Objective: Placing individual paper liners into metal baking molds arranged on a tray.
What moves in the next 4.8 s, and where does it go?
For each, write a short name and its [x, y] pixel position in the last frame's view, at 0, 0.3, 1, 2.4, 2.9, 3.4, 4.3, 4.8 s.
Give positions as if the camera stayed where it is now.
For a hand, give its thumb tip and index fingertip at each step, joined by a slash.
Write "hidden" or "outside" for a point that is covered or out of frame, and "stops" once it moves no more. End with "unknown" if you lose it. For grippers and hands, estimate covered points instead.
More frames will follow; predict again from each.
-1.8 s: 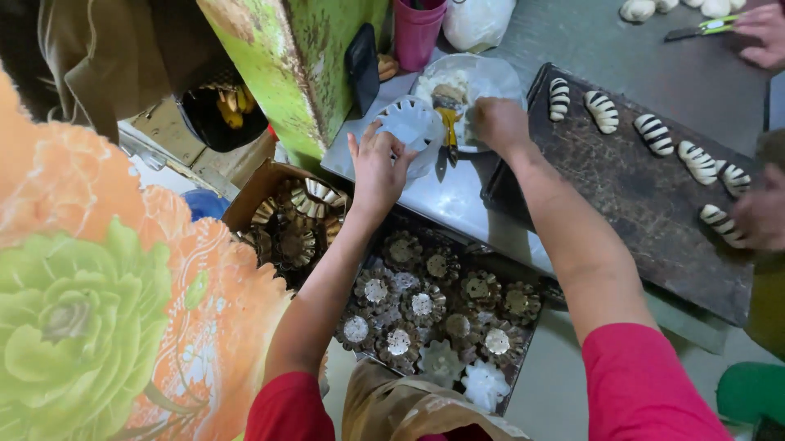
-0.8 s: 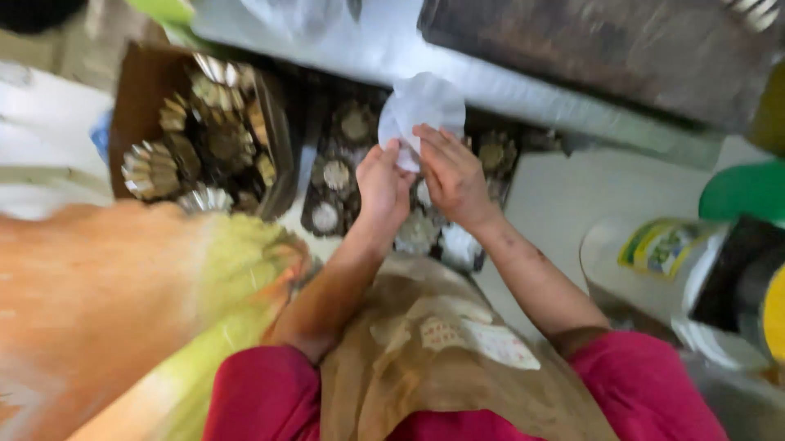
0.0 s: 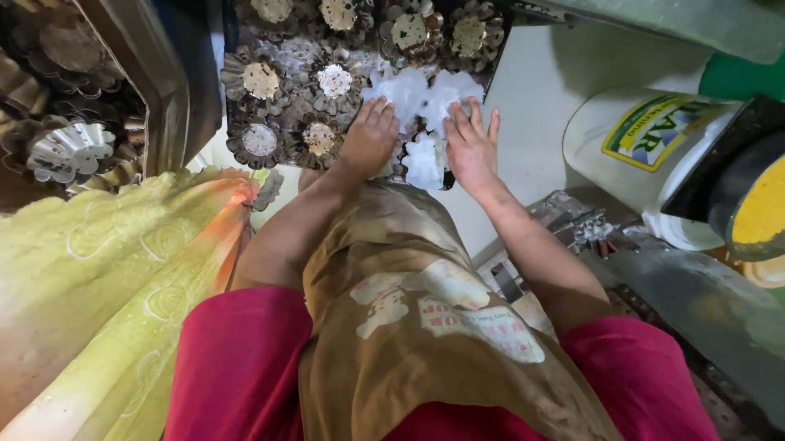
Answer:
left hand: [395, 127]/[396, 119] [374, 131]/[400, 102] [387, 120]/[390, 107] [407, 103]/[411, 95] outside outside outside unknown
right hand: [448, 138]/[444, 119] [451, 141]/[445, 120] [454, 133]/[446, 108] [431, 116]/[436, 94] [440, 102]/[440, 85] [434, 93]/[428, 79] [413, 88]/[402, 71] [413, 47]/[402, 31]

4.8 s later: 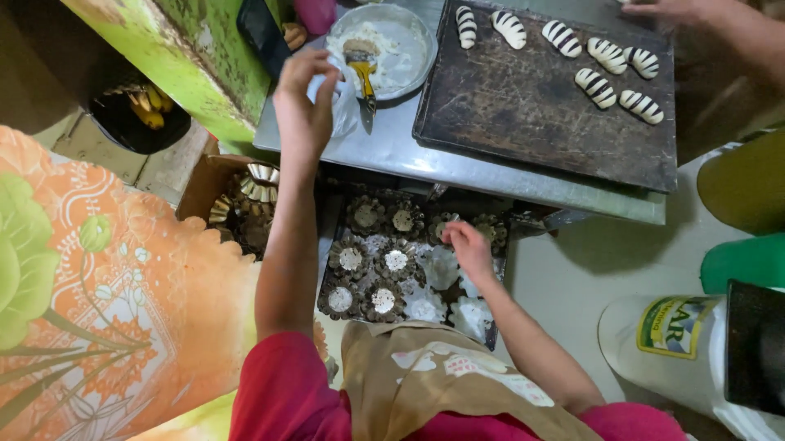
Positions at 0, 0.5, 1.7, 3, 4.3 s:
white paper liner: [329, 88] [401, 107] [388, 53] [402, 176] [386, 293]
white paper liner: hidden hidden [322, 86] [378, 200] [348, 299]
left hand: [330, 72]/[335, 72] [357, 105]/[359, 119] [326, 104]/[330, 102] [367, 212]/[373, 217] [367, 323]/[357, 306]
right hand: [452, 235]/[444, 229] [425, 161]/[404, 160] [380, 80]/[376, 97] [399, 225]/[387, 208] [379, 314]/[376, 301]

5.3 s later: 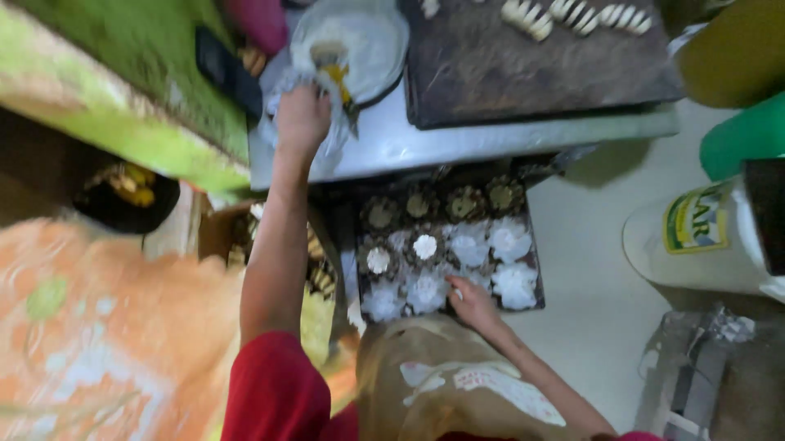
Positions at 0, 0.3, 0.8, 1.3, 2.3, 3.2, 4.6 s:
white paper liner: hidden hidden [292, 98] [350, 61] [374, 2] [416, 41] [502, 163]
left hand: [327, 96]/[320, 100] [326, 108]/[323, 119] [309, 101]/[307, 99] [336, 68]/[334, 62] [336, 101]/[332, 105] [327, 88]/[296, 78] [276, 61]/[279, 75]
right hand: [450, 291]/[446, 276] [448, 273]/[442, 263] [453, 271]/[444, 259] [448, 195]/[436, 167] [367, 38]/[369, 45] [447, 32]/[436, 31] [532, 165]/[532, 162]

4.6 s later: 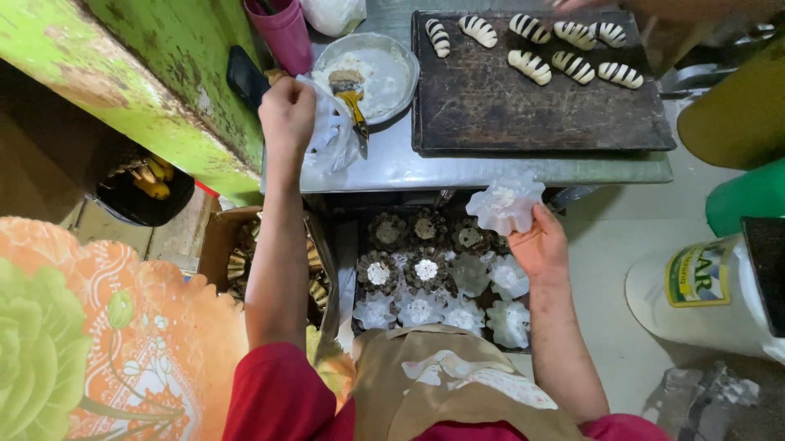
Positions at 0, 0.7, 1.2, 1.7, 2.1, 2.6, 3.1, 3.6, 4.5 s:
white paper liner: [505, 202] [464, 184] [458, 267] [427, 258] [427, 265] [428, 275] [423, 267] [419, 258] [419, 258]
white paper liner: [316, 110] [429, 199] [363, 240] [378, 269] [380, 276] [382, 285] [378, 277] [376, 268] [376, 268]
white paper liner: hidden hidden hidden hidden hidden hidden hidden [303, 116] [345, 96]
left hand: [305, 91]/[306, 104] [428, 213]/[431, 210] [346, 252]/[347, 248] [387, 287]/[385, 277] [392, 294]/[389, 285] [397, 297]/[394, 292] [397, 292]/[395, 281] [331, 128]/[327, 129] [356, 98]/[340, 109]
right hand: [534, 206]/[534, 203] [449, 229]/[442, 211] [469, 278]/[467, 275] [428, 282]/[423, 272] [427, 290]/[421, 278] [423, 287]/[420, 283] [419, 291]/[407, 274] [460, 272]/[453, 260] [461, 248]/[450, 236]

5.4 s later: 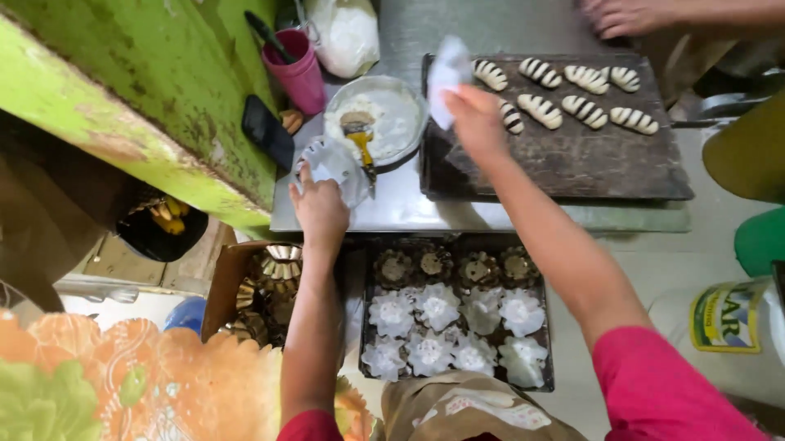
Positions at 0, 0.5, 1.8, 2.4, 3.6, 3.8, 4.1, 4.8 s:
white paper liner: [449, 81] [396, 101] [527, 319] [519, 259] [503, 253] [503, 250] [511, 258] [511, 258]
white paper liner: [329, 165] [334, 169] [472, 320] [478, 269] [458, 257] [457, 254] [469, 260] [469, 260]
left hand: [335, 197]/[335, 195] [338, 193]/[336, 199] [464, 319]/[456, 319] [483, 286]/[491, 278] [472, 286]/[466, 258] [478, 285]/[475, 276] [453, 263]/[444, 230] [330, 177]/[325, 171]
right hand: [443, 98]/[447, 94] [377, 126]/[381, 126] [558, 344]/[552, 339] [531, 290]/[520, 278] [492, 264]/[487, 257] [493, 275]/[483, 254] [531, 307]/[529, 285] [500, 313]/[497, 296]

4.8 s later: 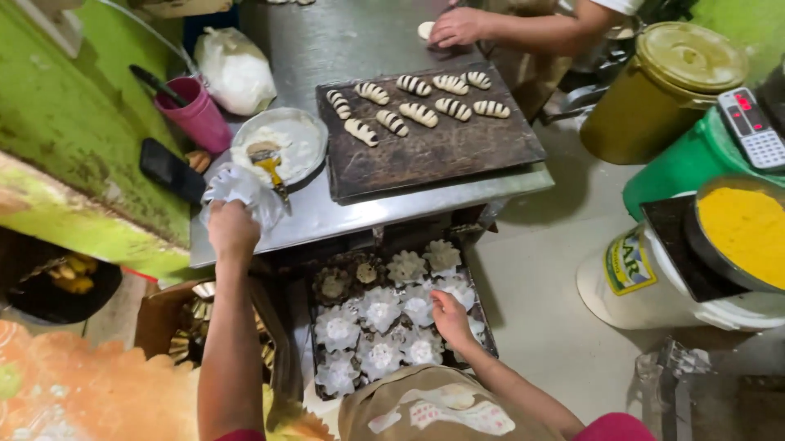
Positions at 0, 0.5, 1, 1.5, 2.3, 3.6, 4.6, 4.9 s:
white paper liner: [235, 192] [228, 191] [237, 196] [232, 196] [331, 198] [278, 132] [391, 282] [368, 262]
white paper liner: hidden hidden hidden hidden hidden [231, 186] [287, 290] [328, 276]
left hand: [248, 214]/[243, 210] [252, 205]/[246, 202] [256, 199]/[244, 200] [227, 210]/[222, 208] [293, 198]/[300, 201] [259, 184]/[248, 198] [287, 308]/[289, 313] [339, 285]/[337, 289]
right hand: [434, 304]/[429, 289] [426, 302]/[419, 293] [413, 288]/[405, 281] [381, 265]/[372, 258] [375, 221]/[350, 222] [281, 137]/[278, 143] [405, 287]/[402, 287] [366, 271]/[360, 268]

